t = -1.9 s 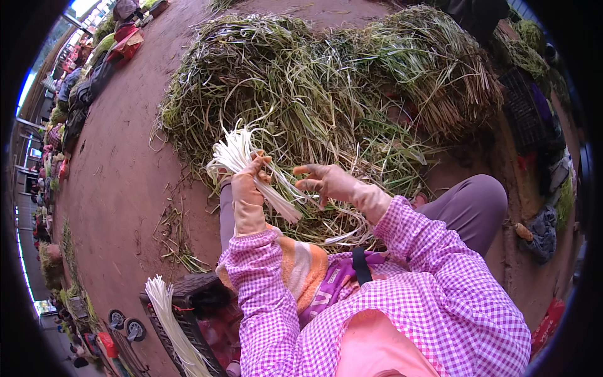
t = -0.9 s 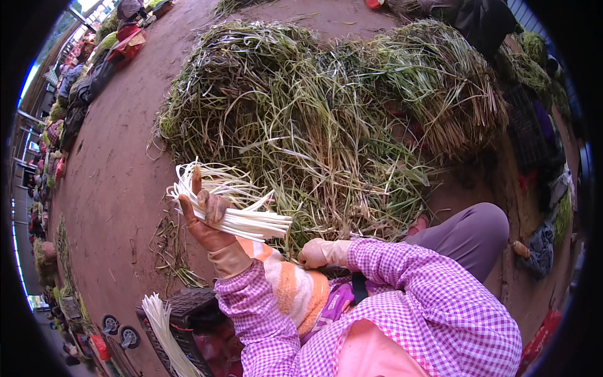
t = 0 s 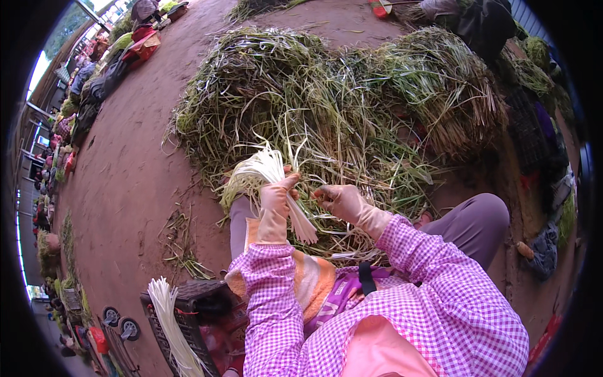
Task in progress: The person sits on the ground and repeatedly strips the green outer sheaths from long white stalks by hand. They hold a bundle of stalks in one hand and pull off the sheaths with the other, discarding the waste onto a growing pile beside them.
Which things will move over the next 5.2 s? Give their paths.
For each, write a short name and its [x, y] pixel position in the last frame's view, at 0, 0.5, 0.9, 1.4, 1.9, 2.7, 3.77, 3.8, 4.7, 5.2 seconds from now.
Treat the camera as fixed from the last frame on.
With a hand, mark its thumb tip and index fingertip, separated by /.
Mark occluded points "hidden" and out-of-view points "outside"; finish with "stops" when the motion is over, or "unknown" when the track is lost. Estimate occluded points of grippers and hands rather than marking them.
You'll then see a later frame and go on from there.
bundle of peeled white stalks: [279, 187] [267, 192] [247, 195] [261, 188] [258, 188] [266, 189] [263, 186] [263, 187] [288, 192] [276, 194]
green stalk with sheath: [303, 187] [303, 148] hidden hidden hidden hidden hidden hidden hidden hidden
few pale green stalks: hidden hidden hidden [306, 149] [298, 161] [320, 168] [379, 188] [381, 188] [311, 208] [295, 165]
left hand: [295, 174]/[293, 173] [281, 181]/[283, 182] [250, 176]/[250, 170] [260, 165]/[264, 162] [260, 167]/[261, 163] [272, 171]/[277, 170] [275, 179]/[274, 187] [273, 178]/[271, 186] [293, 177]/[297, 176] [287, 184]/[289, 181]
right hand: [320, 202]/[315, 193] [320, 169]/[320, 170] [334, 171]/[336, 170] [320, 164]/[317, 161] [308, 173]/[308, 171] [369, 157]/[366, 159] [418, 120]/[409, 121] [412, 118]/[403, 120] [320, 237]/[320, 241] [334, 175]/[330, 172]

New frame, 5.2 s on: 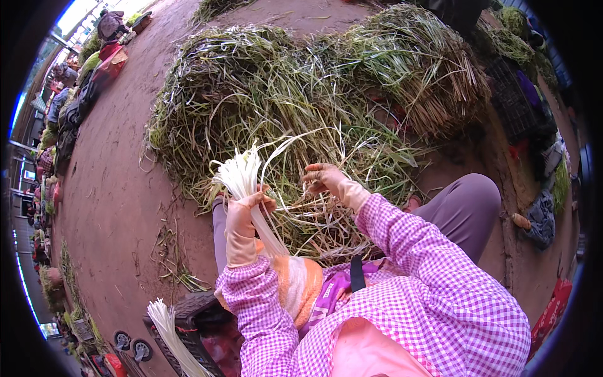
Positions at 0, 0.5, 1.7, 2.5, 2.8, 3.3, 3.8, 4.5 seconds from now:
bundle of peeled white stalks: [252, 203] [242, 206] [217, 203] [212, 209] [223, 207] [226, 208] [230, 206] [218, 215]
few pale green stalks: [267, 170] [293, 170] [276, 156] hidden hidden hidden hidden hidden
handful of unpeeled green stalks: hidden hidden hidden [293, 134] [315, 153] [317, 162] [305, 143] [305, 168]
left hand: [261, 191]/[263, 187] [252, 207]/[257, 202] [223, 191]/[225, 183] [193, 194]/[189, 175] [203, 187]/[199, 173] [208, 186]/[204, 173] [215, 183]/[212, 171] [192, 190]/[195, 176]
right hand: [311, 172]/[307, 169] [331, 131]/[323, 132] [333, 137]/[335, 136] [306, 167]/[306, 168] [320, 179]/[318, 178] [362, 160]/[364, 156] [309, 163]/[310, 158] [301, 206]/[296, 201]

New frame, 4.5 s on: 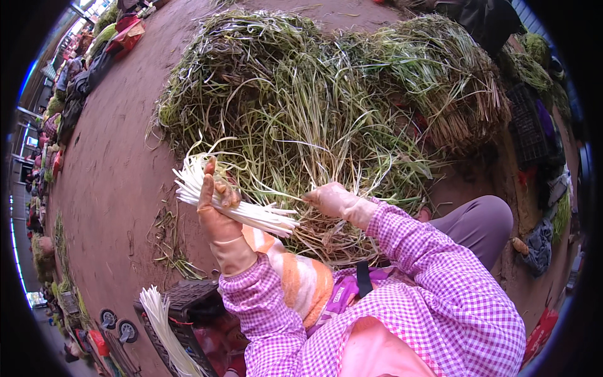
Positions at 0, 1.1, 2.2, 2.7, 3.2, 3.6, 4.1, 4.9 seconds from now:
bundle of peeled white stalks: [231, 205] [270, 183] [261, 184] [265, 186] [262, 182] [268, 184] [268, 187] [268, 189]
handful of unpeeled green stalks: [322, 165] [289, 172] [292, 157] [293, 158] [305, 199] [315, 188] [311, 141] [289, 194]
left hand: [206, 175]/[210, 160] [286, 173]/[290, 177] [269, 167]/[275, 163] [282, 172]/[286, 172] [273, 173]/[275, 164] [280, 180]/[285, 167] [282, 185]/[287, 176] [271, 168]/[276, 159]
right hand: [314, 204]/[309, 198] [310, 199]/[302, 209] [316, 173]/[308, 171] [295, 171]/[290, 176] [356, 236]/[356, 233] [353, 201]/[352, 196] [338, 94]/[326, 98] [300, 207]/[297, 210]

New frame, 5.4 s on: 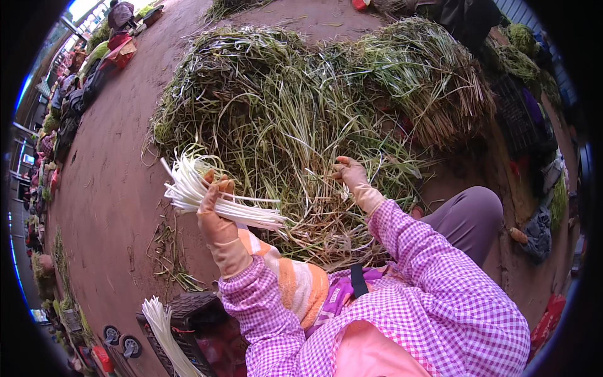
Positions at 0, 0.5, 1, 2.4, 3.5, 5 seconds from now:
bundle of peeled white stalks: [220, 205] [217, 210] [212, 215] [212, 220] [227, 206] [262, 195]
handful of unpeeled green stalks: [309, 151] [297, 137] [294, 160] [289, 169] [301, 152] [285, 187]
left hand: [217, 184]/[209, 172] [194, 199]/[191, 178] [187, 202]/[179, 175] [175, 203]/[179, 177] [216, 183]/[213, 169] [274, 183]/[277, 183]
right hand: [332, 170]/[330, 168] [301, 172]/[306, 160] [323, 204]/[313, 183] [302, 206]/[299, 196] [313, 166]/[308, 167] [299, 212]/[289, 209]

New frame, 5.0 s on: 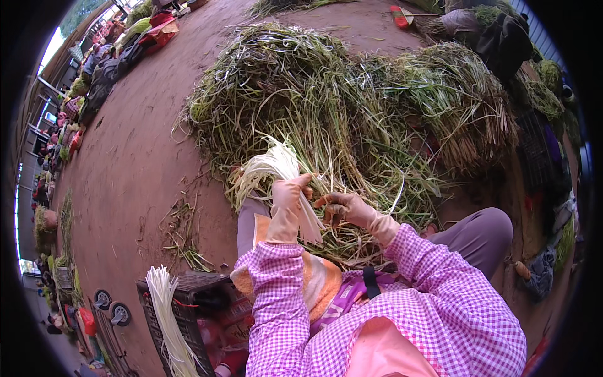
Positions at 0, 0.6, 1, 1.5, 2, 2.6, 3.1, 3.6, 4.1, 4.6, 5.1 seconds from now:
bundle of peeled white stalks: [294, 184] [293, 184] [265, 186] [246, 188] [244, 191] [239, 192] [244, 192] [267, 186] [296, 185] [299, 187] [266, 184]
handful of unpeeled green stalks: [316, 181] [316, 165] hidden hidden hidden hidden hidden hidden hidden hidden hidden
handful of leafy green stalks: hidden hidden [322, 185] [318, 172] [324, 160] [315, 172] [309, 175] [332, 158] [324, 179] [320, 175] [326, 196]
left hand: [308, 174]/[310, 176] [308, 179]/[309, 183] [277, 171]/[280, 169] [252, 167]/[255, 169] [242, 166]/[249, 164] [238, 169]/[243, 165] [242, 166]/[250, 165] [273, 164]/[274, 161] [314, 174]/[313, 177] [314, 178]/[313, 180] [277, 165]/[283, 166]
right hand: [326, 206]/[317, 203] [312, 175]/[310, 180] [381, 255]/[379, 252] [330, 198]/[336, 188] [345, 189]/[340, 183] [338, 189]/[338, 183] [318, 197]/[324, 192] [341, 171]/[338, 169] [328, 193]/[326, 189] [320, 177]/[318, 183] [399, 203]/[400, 200]

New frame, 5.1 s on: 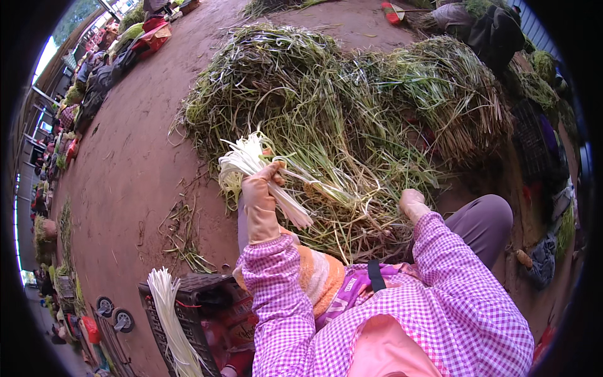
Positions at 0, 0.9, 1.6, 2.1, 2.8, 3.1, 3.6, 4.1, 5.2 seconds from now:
bundle of peeled white stalks: [265, 180] [282, 175] [318, 175] [301, 173] [274, 184] [278, 179] [241, 178] [244, 191] [248, 189]
handful of leafy green stalks: [325, 188] [332, 186] [343, 192] [334, 190] [336, 193] [309, 183] hidden hidden hidden
left hand: [275, 161]/[281, 161] [296, 167]/[299, 167] [336, 197]/[333, 189] [320, 176]/[314, 170] [282, 166]/[284, 163] [287, 165]/[288, 161] [241, 162]/[244, 155] [233, 171]/[228, 158] [237, 168]/[237, 149]
right hand: [397, 196]/[399, 192] [323, 198]/[315, 212] [326, 180]/[321, 195] [327, 208]/[326, 218] [366, 229]/[365, 221] [311, 200]/[308, 203] [350, 154]/[348, 153] [319, 227]/[314, 220] [301, 224]/[296, 220]

